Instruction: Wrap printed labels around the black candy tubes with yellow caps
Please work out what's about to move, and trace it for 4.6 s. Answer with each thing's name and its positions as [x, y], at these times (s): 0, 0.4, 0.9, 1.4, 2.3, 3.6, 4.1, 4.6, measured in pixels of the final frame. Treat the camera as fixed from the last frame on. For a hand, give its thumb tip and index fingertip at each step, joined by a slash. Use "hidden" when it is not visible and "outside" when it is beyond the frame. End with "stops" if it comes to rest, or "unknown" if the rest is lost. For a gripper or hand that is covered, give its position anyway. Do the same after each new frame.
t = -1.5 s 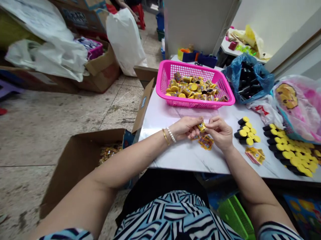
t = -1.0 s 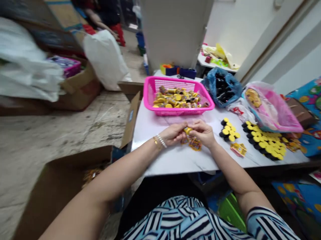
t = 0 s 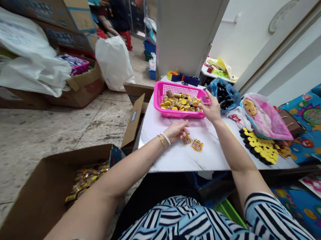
black candy tube with yellow cap: hidden hidden [219, 136] [209, 126] hidden hidden [201, 130] [197, 132]
yellow printed label sleeve: [187, 140] [187, 140] [188, 140] [188, 129] [195, 129] [194, 124] [190, 121] [186, 120]
left hand: [189, 120]/[189, 127] [188, 134]/[187, 132] [187, 139]/[188, 138] [188, 129]/[188, 128] [196, 129]/[195, 127] [196, 125]/[193, 123] [192, 121]/[190, 124] [187, 119]/[186, 119]
right hand: [201, 103]/[205, 92] [228, 133]/[230, 131] [220, 136]/[218, 132] [208, 130]/[206, 122] [195, 126]/[195, 127] [197, 123]/[196, 122] [201, 120]/[200, 122] [195, 135]/[195, 128]

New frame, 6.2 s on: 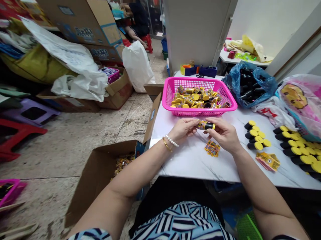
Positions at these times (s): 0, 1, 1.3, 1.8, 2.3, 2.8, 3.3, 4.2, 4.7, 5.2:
black candy tube with yellow cap: [208, 125] [204, 126] [201, 125] [201, 132] [204, 130] [204, 130] [204, 132] hidden hidden hidden
yellow printed label sleeve: [202, 125] [203, 125] [200, 125] [200, 132] [204, 129] [203, 129] [204, 131] hidden hidden hidden
left hand: [203, 120]/[202, 125] [204, 125]/[204, 123] [205, 127]/[204, 122] [203, 122]/[201, 129] [204, 120]/[204, 132] [203, 120]/[205, 132] [205, 124]/[204, 132] [210, 144]/[211, 142] [209, 143]/[211, 141] [214, 143]/[215, 143]
right hand: [207, 130]/[206, 119] [208, 131]/[206, 123] [204, 130]/[205, 123] [203, 131]/[201, 123] [207, 131]/[208, 127] [208, 131]/[207, 128] [208, 134]/[208, 130] [234, 114]/[238, 110] [258, 127]/[261, 128] [251, 149]/[246, 146]

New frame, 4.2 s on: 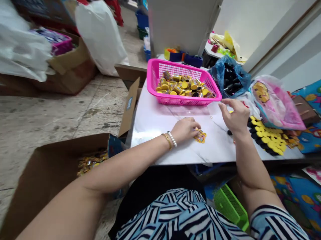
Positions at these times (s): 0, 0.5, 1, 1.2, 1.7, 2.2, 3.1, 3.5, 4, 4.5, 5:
yellow printed label sleeve: [200, 136] [200, 136] [206, 134] [206, 139] [203, 127] [199, 123] [201, 123] [202, 122] [200, 123] [204, 121] [201, 120]
left hand: [198, 130]/[199, 129] [197, 129]/[199, 128] [203, 128]/[204, 128] [208, 134]/[209, 132] [207, 130]/[206, 125] [200, 120]/[196, 121] [201, 115]/[198, 122] [202, 122]/[199, 123] [202, 120]/[197, 120] [202, 117]/[200, 120] [203, 121]/[200, 120]
right hand: [222, 101]/[224, 98] [237, 114]/[238, 116] [235, 131]/[229, 130] [209, 136]/[207, 139] [208, 129]/[210, 123] [206, 121]/[202, 121] [204, 120]/[200, 127] [201, 122]/[201, 128] [200, 123]/[200, 125] [207, 120]/[203, 125] [202, 124]/[201, 128]

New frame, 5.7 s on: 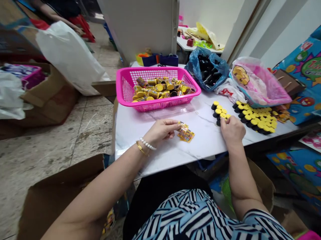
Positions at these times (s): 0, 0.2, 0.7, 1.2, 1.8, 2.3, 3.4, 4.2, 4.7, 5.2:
yellow printed label sleeve: [184, 127] [183, 129] [180, 124] [179, 124] [180, 122] [164, 113] [168, 119] [174, 118] [172, 123] [172, 122]
black candy tube with yellow cap: hidden [222, 122] [196, 123] [187, 125] [186, 123] [167, 112] [170, 119] [175, 119] [173, 123] [173, 122]
left hand: [185, 126]/[182, 127] [184, 125]/[181, 127] [180, 122]/[178, 123] [179, 119]/[179, 121] [177, 118]/[176, 117] [167, 114]/[169, 109] [173, 118]/[172, 116] [171, 115]/[172, 117] [172, 111]/[173, 122] [169, 108]/[172, 122]
right hand: [224, 119]/[228, 122] [219, 122]/[221, 119] [199, 125]/[198, 119] [189, 125]/[191, 122] [187, 127]/[193, 121] [169, 117]/[168, 108] [176, 123]/[173, 116] [178, 120]/[180, 116] [178, 125]/[176, 117] [174, 124]/[174, 118]

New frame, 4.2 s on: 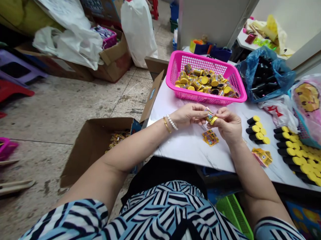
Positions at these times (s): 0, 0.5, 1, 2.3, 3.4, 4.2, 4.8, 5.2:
yellow printed label sleeve: [211, 118] [207, 121] [207, 120] [205, 122] [205, 120] [206, 110] [208, 107] [206, 110]
black candy tube with yellow cap: [212, 119] [208, 122] [208, 121] [206, 123] [205, 120] [207, 111] [210, 108] [208, 111]
left hand: [212, 114]/[208, 116] [213, 110]/[207, 121] [211, 105]/[206, 120] [211, 110]/[205, 123] [210, 109]/[204, 119] [211, 111]/[206, 108] [209, 105]/[201, 107] [208, 105]/[200, 109]
right hand: [214, 122]/[217, 118] [212, 126]/[213, 118] [209, 123]/[210, 118] [206, 126]/[207, 120] [206, 123]/[208, 119] [208, 117]/[211, 110] [211, 117]/[214, 108] [209, 118]/[211, 110]

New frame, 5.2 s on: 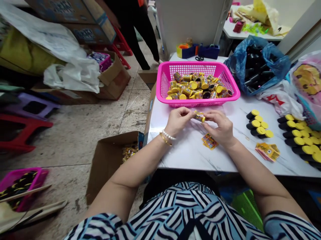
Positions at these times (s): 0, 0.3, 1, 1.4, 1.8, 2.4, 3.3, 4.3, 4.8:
yellow printed label sleeve: [199, 117] [199, 114] [197, 116] [198, 117] [197, 118] [197, 118] [199, 123] [201, 123] [202, 124]
black candy tube with yellow cap: [200, 117] [202, 115] [200, 116] [200, 117] [198, 118] [199, 119] [201, 124] stops
left hand: [199, 113]/[192, 116] [198, 113]/[191, 115] [201, 120]/[200, 113] [202, 122]/[200, 114] [203, 119]/[201, 117] [202, 121]/[201, 115] [202, 123]/[204, 122] [202, 114]/[203, 124] [203, 116]/[202, 124]
right hand: [204, 124]/[203, 116] [206, 122]/[207, 113] [206, 123]/[206, 115] [204, 124]/[206, 116] [205, 125]/[204, 118] [205, 125]/[204, 119] [205, 125]/[204, 120] [205, 125]/[206, 121] [206, 126]/[208, 122]

